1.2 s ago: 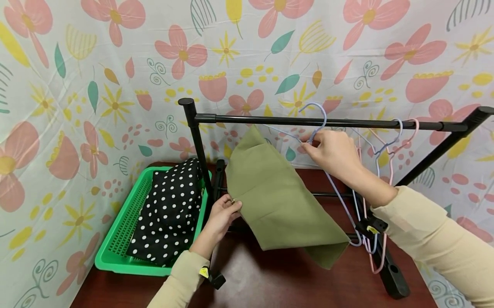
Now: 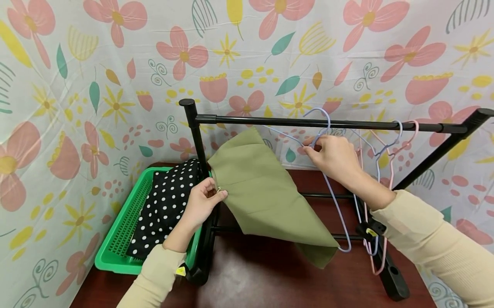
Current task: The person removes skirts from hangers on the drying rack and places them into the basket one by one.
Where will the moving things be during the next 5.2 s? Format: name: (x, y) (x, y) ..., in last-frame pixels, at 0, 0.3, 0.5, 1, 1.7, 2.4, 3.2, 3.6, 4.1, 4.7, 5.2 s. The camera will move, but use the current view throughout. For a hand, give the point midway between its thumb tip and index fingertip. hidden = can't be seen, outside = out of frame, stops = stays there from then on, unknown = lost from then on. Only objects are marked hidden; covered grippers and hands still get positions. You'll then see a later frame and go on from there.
olive green skirt: (266, 192) (264, 192) (262, 190) (257, 187) (251, 185) (243, 180) (215, 179) (174, 193) (150, 195) (130, 194) (133, 203)
light blue wire hanger: (316, 166) (317, 166) (319, 166) (319, 166) (323, 168) (323, 168) (321, 172) (328, 173) (334, 175) (342, 175) (344, 175)
left hand: (232, 192) (229, 189) (226, 187) (215, 180) (192, 170) (178, 160) (158, 145) (130, 141) (88, 144) (58, 147) (85, 159)
right hand: (323, 152) (323, 152) (324, 152) (324, 152) (327, 154) (328, 154) (325, 153) (329, 152) (338, 154) (351, 152) (353, 151)

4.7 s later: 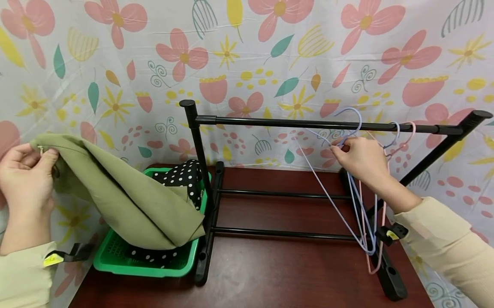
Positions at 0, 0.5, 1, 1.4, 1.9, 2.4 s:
olive green skirt: (130, 195) (132, 203) (144, 215) (156, 223) (163, 225) (165, 226)
left hand: (57, 148) (85, 160) (117, 178) (140, 192) (163, 216) (174, 217)

